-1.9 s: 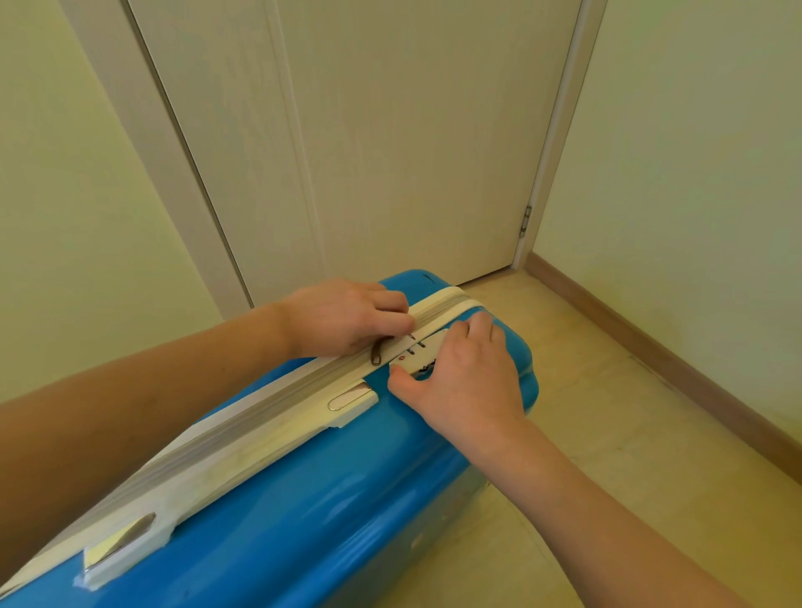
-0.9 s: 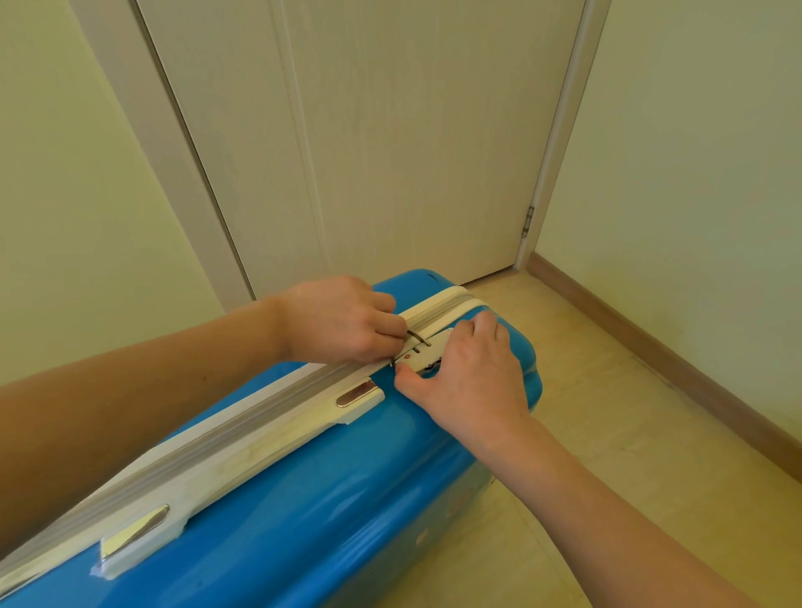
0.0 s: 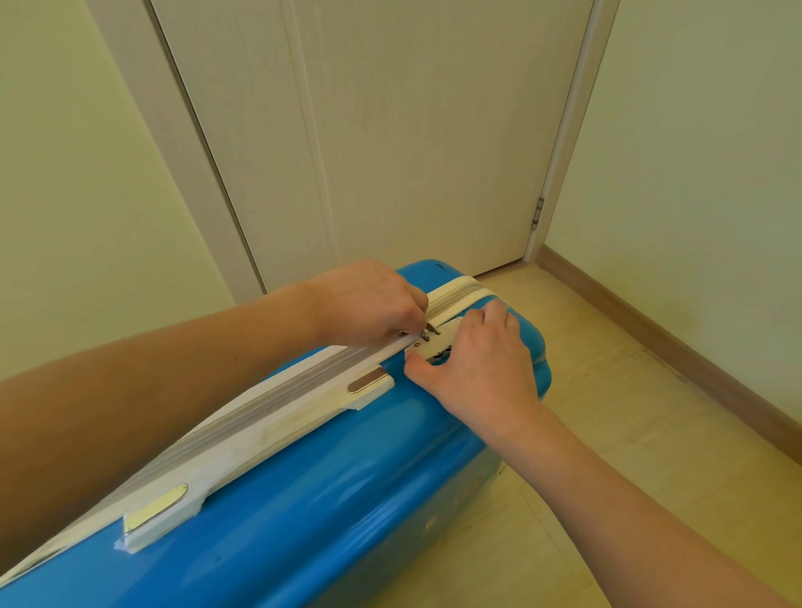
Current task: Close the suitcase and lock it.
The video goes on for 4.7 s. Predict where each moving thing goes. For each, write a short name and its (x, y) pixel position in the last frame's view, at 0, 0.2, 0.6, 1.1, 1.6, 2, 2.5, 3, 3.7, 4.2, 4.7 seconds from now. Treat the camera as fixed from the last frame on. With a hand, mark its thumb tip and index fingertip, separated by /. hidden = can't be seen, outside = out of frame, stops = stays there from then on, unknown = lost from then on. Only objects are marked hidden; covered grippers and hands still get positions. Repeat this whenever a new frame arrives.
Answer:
blue hard-shell suitcase: (323, 458) (325, 459) (323, 454) (321, 449) (317, 447) (319, 448) (317, 454) (318, 454) (301, 469) (259, 491) (266, 487)
left hand: (407, 323)/(414, 331) (402, 322)/(418, 329) (416, 315)/(427, 312) (422, 324)/(436, 321) (418, 324)/(434, 319) (424, 330)/(436, 321) (427, 331)/(439, 324) (428, 331)/(439, 323) (391, 321)/(384, 315) (396, 359)/(345, 391) (394, 355)/(335, 391)
right hand: (403, 347)/(460, 328) (405, 348)/(460, 332) (402, 347)/(459, 331) (403, 347)/(460, 333) (402, 345)/(457, 328) (406, 346)/(461, 329) (403, 345)/(461, 322) (396, 353)/(459, 321) (471, 305)/(476, 310) (506, 307)/(505, 325) (509, 304)/(509, 319)

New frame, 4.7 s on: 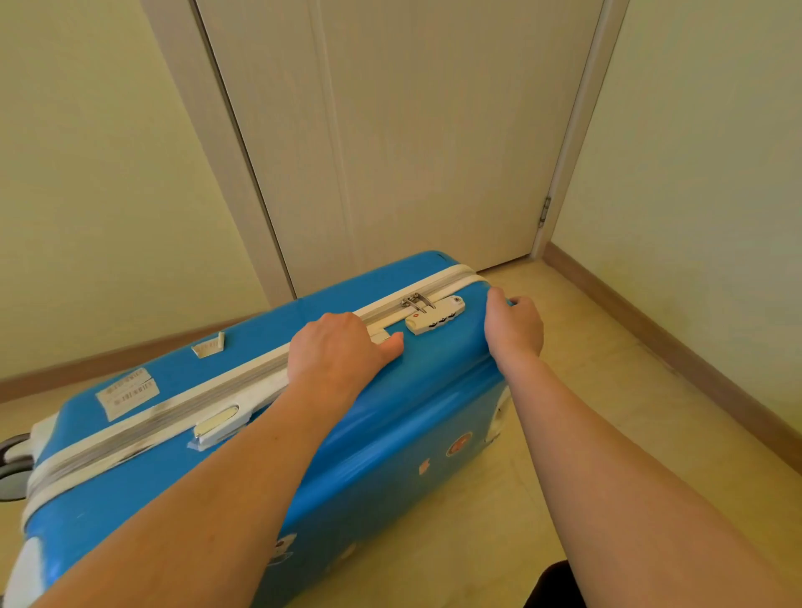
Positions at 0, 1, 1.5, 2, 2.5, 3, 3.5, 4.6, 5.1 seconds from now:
blue hard-shell suitcase: (294, 426) (407, 277) (413, 258) (442, 268) (423, 271) (434, 275) (461, 274) (724, 391) outside
left hand: (397, 327)/(350, 353) (416, 195)/(359, 237) (362, 231)/(343, 281) (340, 293)/(354, 325) (331, 303)/(335, 323) (419, 84)/(396, 84) (465, 111)/(411, 109) (793, 165)/(735, 135) outside
right hand: (497, 290)/(499, 305) outside/(593, 24) outside/(495, 9) (355, 147)/(383, 122) (332, 181)/(347, 152) (542, 86)/(553, 63) (549, 122)/(562, 93) outside outside

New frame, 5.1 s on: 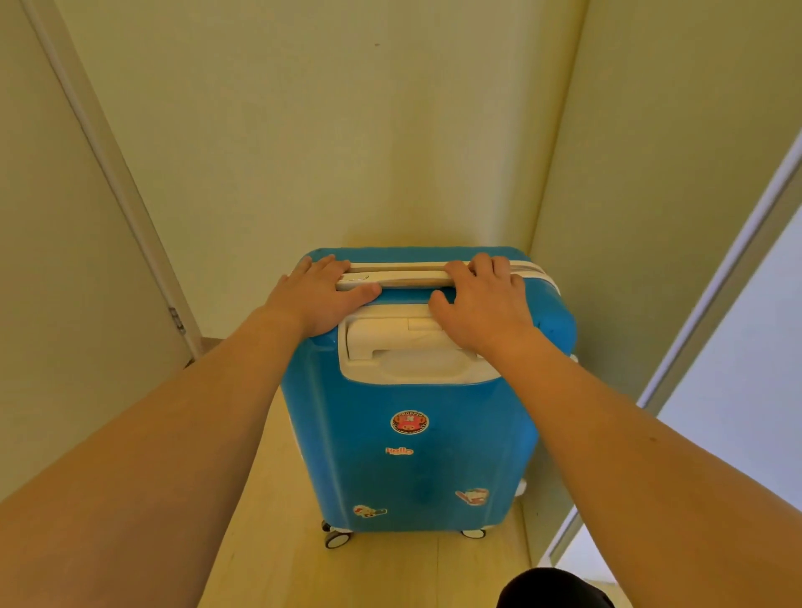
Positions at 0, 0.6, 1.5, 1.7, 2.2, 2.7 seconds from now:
blue hard-shell suitcase: (417, 395) (448, 380) (449, 328) (448, 319) (446, 299) (445, 290)
left hand: (376, 285)/(350, 261) (410, 274)/(383, 251) (418, 237)/(395, 222) (419, 230)/(397, 215) (420, 215)/(399, 203) (420, 207)/(402, 196)
right hand: (439, 287)/(451, 270) (470, 277)/(485, 264) (466, 237)/(478, 230) (465, 231)/(477, 224) (461, 216)/(472, 211) (459, 210)/(471, 204)

